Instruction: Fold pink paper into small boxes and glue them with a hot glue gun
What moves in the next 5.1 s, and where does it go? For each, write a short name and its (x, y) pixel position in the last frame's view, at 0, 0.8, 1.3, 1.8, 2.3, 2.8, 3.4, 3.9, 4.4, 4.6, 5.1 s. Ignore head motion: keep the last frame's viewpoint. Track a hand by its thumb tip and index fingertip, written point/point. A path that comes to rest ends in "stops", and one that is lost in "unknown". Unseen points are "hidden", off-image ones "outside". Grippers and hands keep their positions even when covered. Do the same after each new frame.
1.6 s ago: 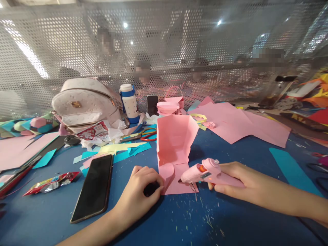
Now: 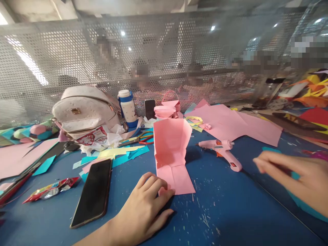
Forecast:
left hand: (172, 209)/(177, 194) (159, 195)/(165, 192) (156, 189)/(164, 194) (155, 189)/(164, 195) (163, 197)/(170, 192) (160, 194)/(163, 198) (154, 190)/(160, 191) (153, 189)/(160, 192) (154, 188)/(162, 189) (158, 185)/(165, 180) (162, 183)/(163, 173)
right hand: (250, 167)/(253, 175) (182, 210)/(163, 181) (184, 216)/(162, 188) (187, 224)/(162, 192) (187, 211)/(166, 178) (187, 216)/(166, 185) (185, 225)/(161, 187) (185, 225)/(160, 184) (182, 204)/(164, 178) (181, 194)/(170, 185) (179, 190)/(171, 184)

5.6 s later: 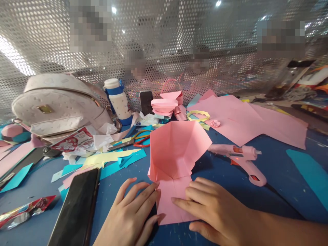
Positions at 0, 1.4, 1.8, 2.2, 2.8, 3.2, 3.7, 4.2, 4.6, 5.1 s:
folded pink paper box: (174, 171) (170, 161) (164, 183) (167, 196) (179, 210) outside outside outside outside (147, 215)
left hand: (157, 210)/(162, 193) (145, 224)/(109, 153) (158, 216)/(116, 155) (157, 222)/(119, 155) outside/(144, 168) outside/(168, 218) unknown
right hand: (188, 229)/(173, 207) (185, 182)/(179, 182) (169, 224)/(152, 212) (225, 238)/(196, 217) (300, 231)/(255, 205) (212, 222)/(197, 188) (200, 202)/(199, 210) (198, 234)/(212, 228) outside/(186, 232) (192, 215)/(192, 203)

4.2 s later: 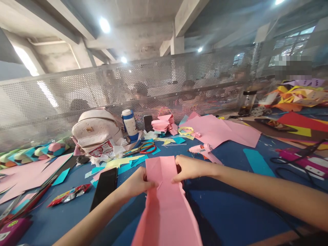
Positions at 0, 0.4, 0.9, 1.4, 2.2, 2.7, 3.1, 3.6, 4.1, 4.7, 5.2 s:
folded pink paper box: (167, 202) (167, 201) (149, 175) (154, 154) (157, 156) (158, 165) (158, 173) (160, 170) (158, 168) (157, 166) (157, 164)
right hand: (174, 182)/(181, 179) (172, 189)/(169, 184) (170, 171)/(172, 170) (161, 193)/(160, 180) (197, 177)/(185, 172) (200, 205)/(171, 197) (185, 190)/(160, 183) (177, 182)/(167, 182) (188, 188)/(168, 176) (175, 180)/(170, 181) (169, 182)/(171, 186)

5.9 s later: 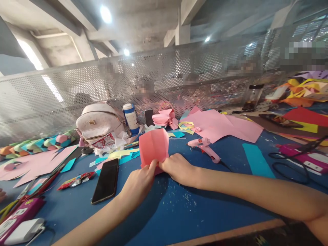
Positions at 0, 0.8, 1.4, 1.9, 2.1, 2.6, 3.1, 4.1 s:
folded pink paper box: (154, 150) (153, 152) (152, 152) (153, 151) (154, 151) (155, 152) (154, 157) (154, 155)
left hand: (146, 175)/(155, 165) (154, 182)/(156, 181) (140, 170)/(149, 164) (144, 171)/(149, 152) (142, 170)/(151, 153) (144, 172)/(153, 160) (147, 177)/(152, 162) (147, 177)/(151, 161)
right hand: (171, 168)/(164, 169) (171, 169)/(164, 171) (173, 171)/(162, 167) (170, 167)/(157, 162) (165, 168)/(165, 168) (170, 176)/(172, 169) (168, 176)/(167, 173) (167, 171)/(168, 172)

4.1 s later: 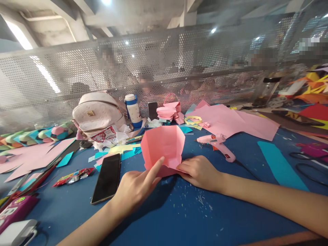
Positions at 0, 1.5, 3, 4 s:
folded pink paper box: (163, 152) (172, 157) (173, 156) (174, 153)
left hand: (156, 177)/(161, 160) (164, 191)/(156, 192) (171, 214)/(167, 199) (172, 212)/(177, 186)
right hand: (178, 171)/(178, 171) (188, 163)/(187, 170) (181, 171)/(178, 171) (184, 173)/(181, 175)

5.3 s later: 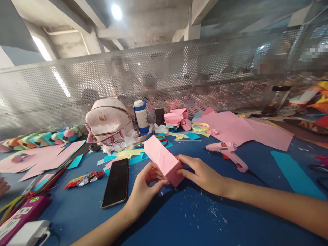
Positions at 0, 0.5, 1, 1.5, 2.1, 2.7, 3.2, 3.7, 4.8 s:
folded pink paper box: (165, 161) (167, 165) (169, 163) (168, 163) (162, 174) (162, 176) (162, 174) stops
left hand: (170, 179)/(166, 172) (174, 188)/(173, 180) (170, 182)/(170, 185) (170, 183)/(169, 193) (166, 187)/(162, 187) (168, 192)/(167, 193) (165, 190)/(165, 195) (167, 185)/(165, 187) (169, 186)/(170, 187)
right hand: (177, 170)/(172, 166) (180, 168)/(168, 162) (177, 171)/(173, 171) (178, 174)/(171, 171) (175, 188)/(166, 184) (175, 191)/(166, 188) (175, 192)/(167, 189) (175, 186)/(169, 185) (177, 186)/(171, 179)

